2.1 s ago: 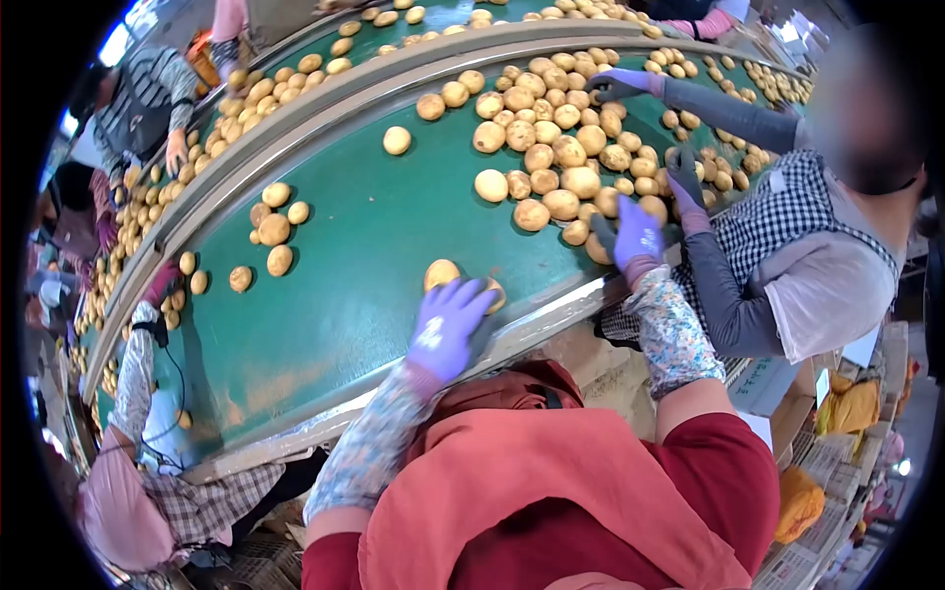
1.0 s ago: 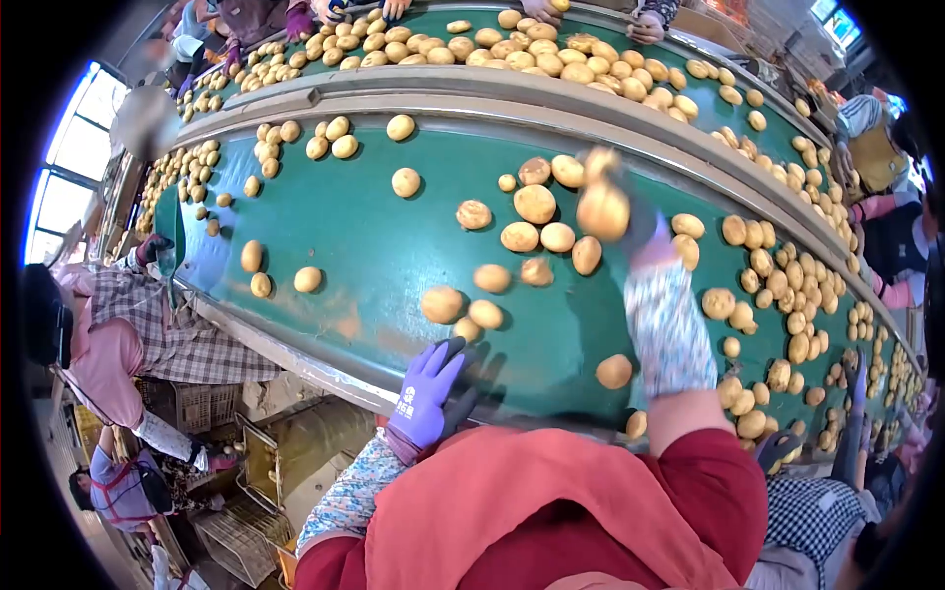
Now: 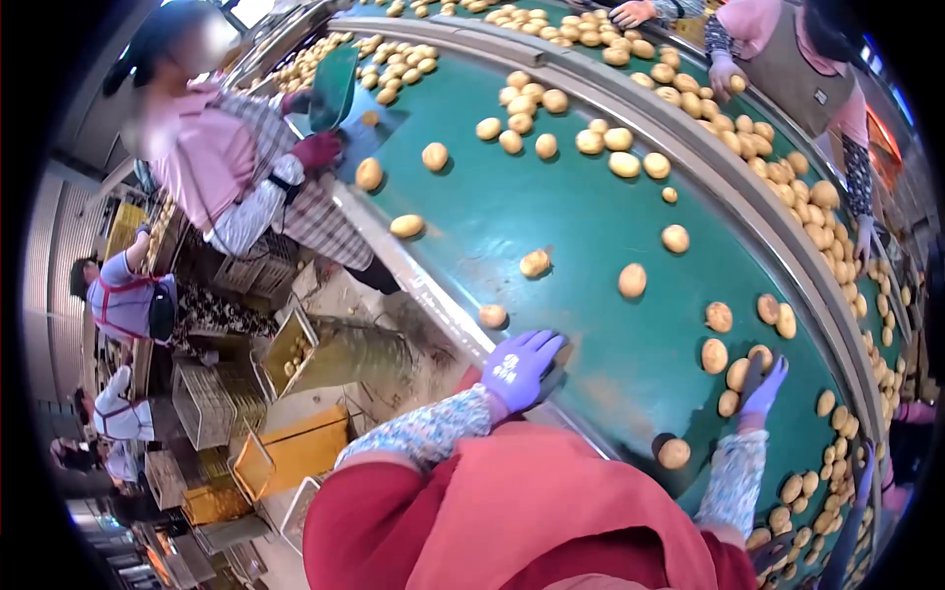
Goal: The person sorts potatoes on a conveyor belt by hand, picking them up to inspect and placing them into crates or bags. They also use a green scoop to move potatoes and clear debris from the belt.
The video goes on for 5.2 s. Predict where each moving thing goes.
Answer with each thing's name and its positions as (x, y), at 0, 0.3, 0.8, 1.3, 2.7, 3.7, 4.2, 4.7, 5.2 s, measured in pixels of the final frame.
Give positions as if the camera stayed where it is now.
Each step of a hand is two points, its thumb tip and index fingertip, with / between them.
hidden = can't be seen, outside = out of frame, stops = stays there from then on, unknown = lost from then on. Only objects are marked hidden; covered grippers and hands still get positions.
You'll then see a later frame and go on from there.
oval tan potato: hidden hidden hidden hidden hidden (389, 135) (388, 85) hidden hidden
left hand: (559, 368)/(561, 340) (524, 365)/(536, 340) (454, 286)/(474, 250) (434, 216)/(452, 191) (397, 177)/(409, 164) (352, 143)/(358, 132) (355, 140)/(365, 121) (335, 134)/(344, 126) (318, 104)/(327, 97)
right hand: (761, 354)/(772, 347) (660, 359)/(686, 335) (542, 326)/(560, 308) (472, 231)/(480, 213) (434, 122)/(433, 107) (385, 137)/(389, 133) (391, 78)/(388, 83) (356, 128)/(362, 115) (332, 80)/(339, 71)

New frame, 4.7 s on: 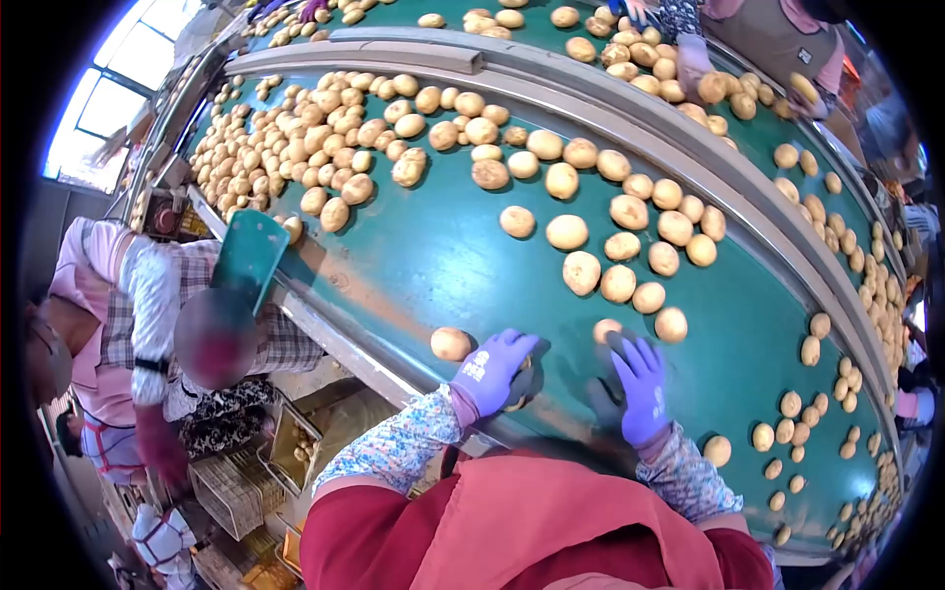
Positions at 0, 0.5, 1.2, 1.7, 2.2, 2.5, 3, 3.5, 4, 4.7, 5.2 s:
large blemished potato: (409, 167) (409, 167) (409, 167) (408, 165) (408, 163) (337, 215) (277, 262) (96, 296) hidden hidden hidden
handful of small potatoes: hidden hidden (362, 292) (318, 275) (293, 265) (248, 261) (222, 332) (231, 385) (203, 376) (216, 351) hidden
left hand: (528, 372)/(538, 344) (420, 265)/(430, 235) (372, 283)/(402, 251) (307, 252)/(332, 240) (288, 254)/(303, 247) (247, 242)/(259, 239) (213, 313)/(229, 288) (225, 377)/(225, 355) (194, 376)/(197, 360) (208, 334)/(215, 328) (231, 203)/(241, 191)
right hand: (610, 379)/(617, 344) (503, 223)/(508, 186) (411, 248)/(416, 218) (366, 158)/(364, 148) (395, 183)/(396, 159) (323, 226)/(332, 208) (264, 238)/(266, 253) (107, 322)/(97, 300) (269, 222)/(271, 207) (340, 186)/(350, 184) (355, 196)/(375, 193)

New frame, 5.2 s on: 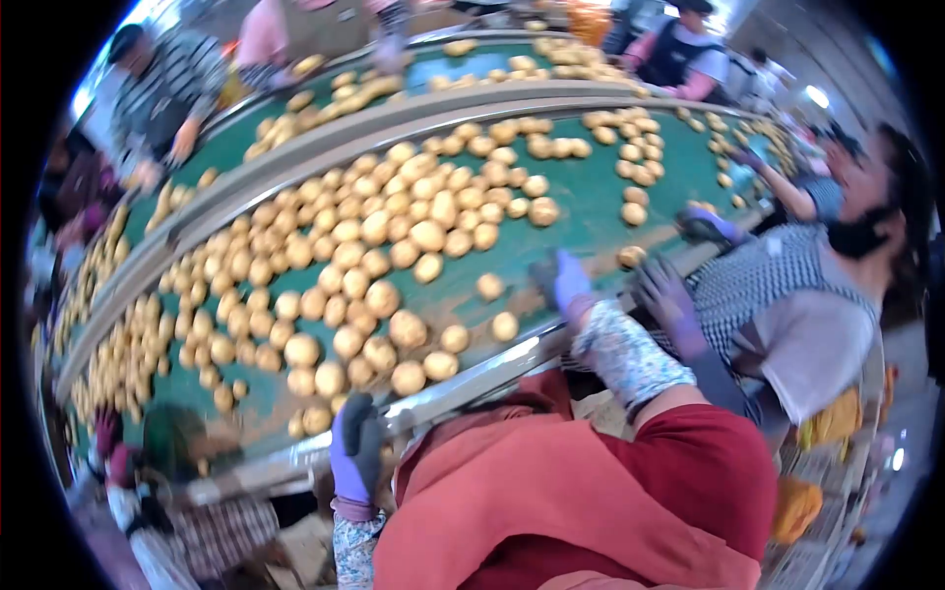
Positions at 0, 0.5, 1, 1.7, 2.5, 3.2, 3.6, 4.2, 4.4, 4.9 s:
left hand: (373, 430)/(367, 407) (468, 351)/(479, 325) (409, 380)/(411, 369) (254, 385)/(250, 365) (233, 451)/(234, 424) (122, 453)/(123, 449) (121, 460)/(115, 445) (206, 510)/(204, 489) (207, 504)/(209, 490) (137, 482)/(133, 470)
right hand: (521, 273)/(524, 261) (547, 215)/(570, 206) (382, 259)/(384, 252) (381, 371)/(386, 346) (240, 300)/(252, 278) (106, 451)/(97, 437) (177, 356)/(185, 336) (229, 493)/(228, 482) (221, 511)/(221, 495) (229, 404)/(244, 379)

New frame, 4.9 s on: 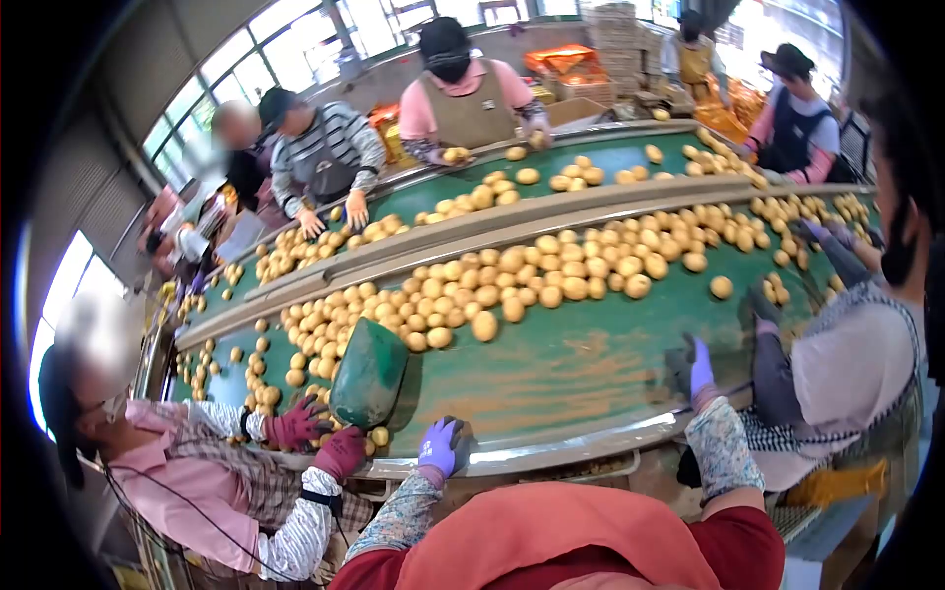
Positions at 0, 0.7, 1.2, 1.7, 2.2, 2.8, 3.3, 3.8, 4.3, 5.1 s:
handful of small round potatoes: hidden hidden hidden hidden hidden hidden (285, 382) (269, 384) (245, 393) (227, 404)
left hand: (464, 439)/(460, 425) (382, 429)/(370, 415) (434, 428)/(443, 406) (346, 398)/(347, 397) (315, 345)/(311, 333) (315, 354)/(317, 348) (281, 378)/(289, 369) (265, 376)/(273, 373) (243, 387)/(251, 383) (224, 407)/(225, 395)
right hand: (669, 355)/(683, 337) (517, 328)/(532, 304) (494, 305)/(505, 292) (355, 377)/(347, 360) (386, 360)/(383, 344) (347, 350)/(346, 343) (397, 304)/(409, 295) (290, 363)/(292, 347) (307, 332)/(316, 321) (222, 370)/(220, 351)

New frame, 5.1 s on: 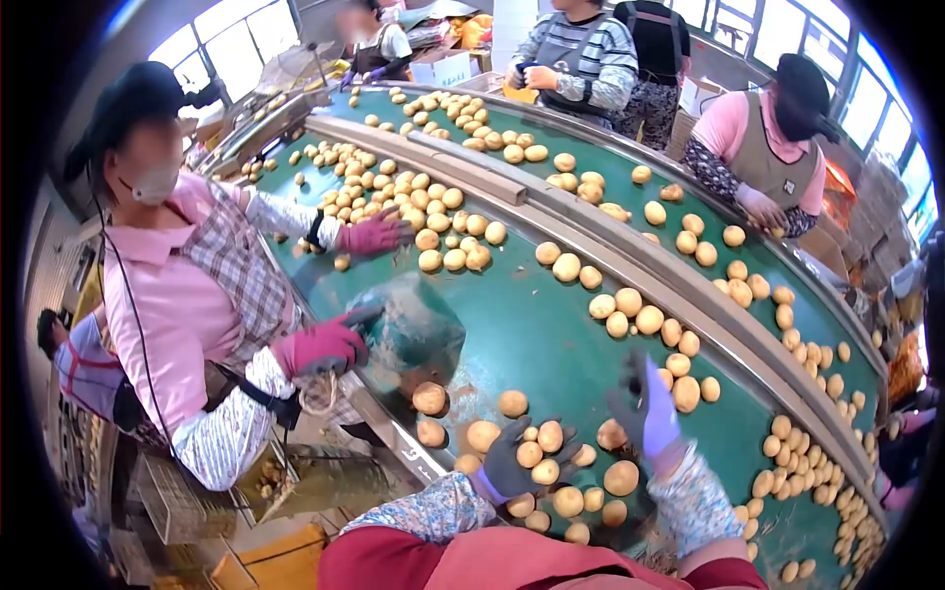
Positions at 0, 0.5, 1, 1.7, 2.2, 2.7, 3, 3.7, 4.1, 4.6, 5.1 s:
handful of small round potatoes: (540, 451) (470, 446) (407, 426) (336, 372) (336, 344) (348, 319) (354, 307) (330, 298) (323, 311) (294, 295) (292, 273)
left hand: (513, 438)/(548, 431) (459, 431)/(477, 427) (390, 404)/(413, 396) (321, 356)/(342, 348) (329, 325)/(348, 321) (346, 302)/(366, 300) (363, 317)/(371, 298) (333, 278)/(350, 281) (323, 296)/(325, 302) (298, 292)/(305, 299) (293, 263)/(303, 267)
right hand: (608, 397)/(632, 351) (647, 388)/(671, 360) (585, 540)/(621, 504) (483, 462)/(515, 443) (489, 411)/(512, 399) (462, 268)/(468, 250) (458, 275)/(454, 255) (319, 284)/(332, 266) (408, 288)/(410, 280) (290, 273)/(295, 257) (387, 220)/(396, 217)

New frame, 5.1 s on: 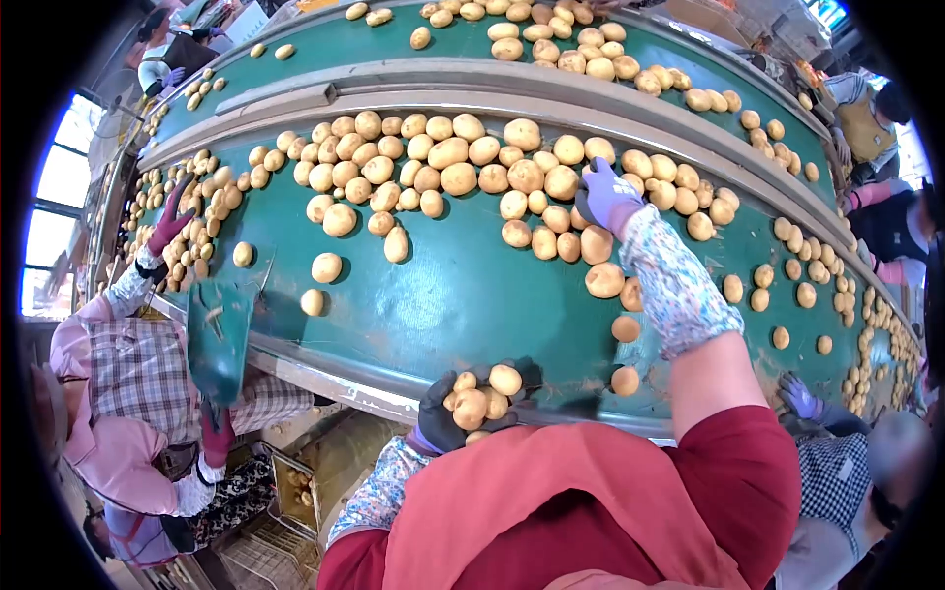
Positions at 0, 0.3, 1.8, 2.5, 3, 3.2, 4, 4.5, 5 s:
handful of small round potatoes: (477, 398) (466, 382) (409, 468) hidden hidden hidden hidden hidden hidden
left hand: (449, 376)/(488, 370) (443, 355)/(477, 364) (402, 478)/(400, 479) (393, 433)/(400, 441) (277, 374)/(305, 362) (261, 355)/(275, 341) (217, 322)/(225, 303) (199, 263)/(207, 247) (184, 269)/(185, 250)
right hand: (580, 196)/(583, 185) (595, 208)/(599, 206) (384, 471)/(405, 466) (431, 397)/(423, 389) (387, 419)/(381, 407) (347, 430)/(342, 412) (293, 235)/(309, 220) (404, 170)/(419, 164) (249, 255)/(254, 253)

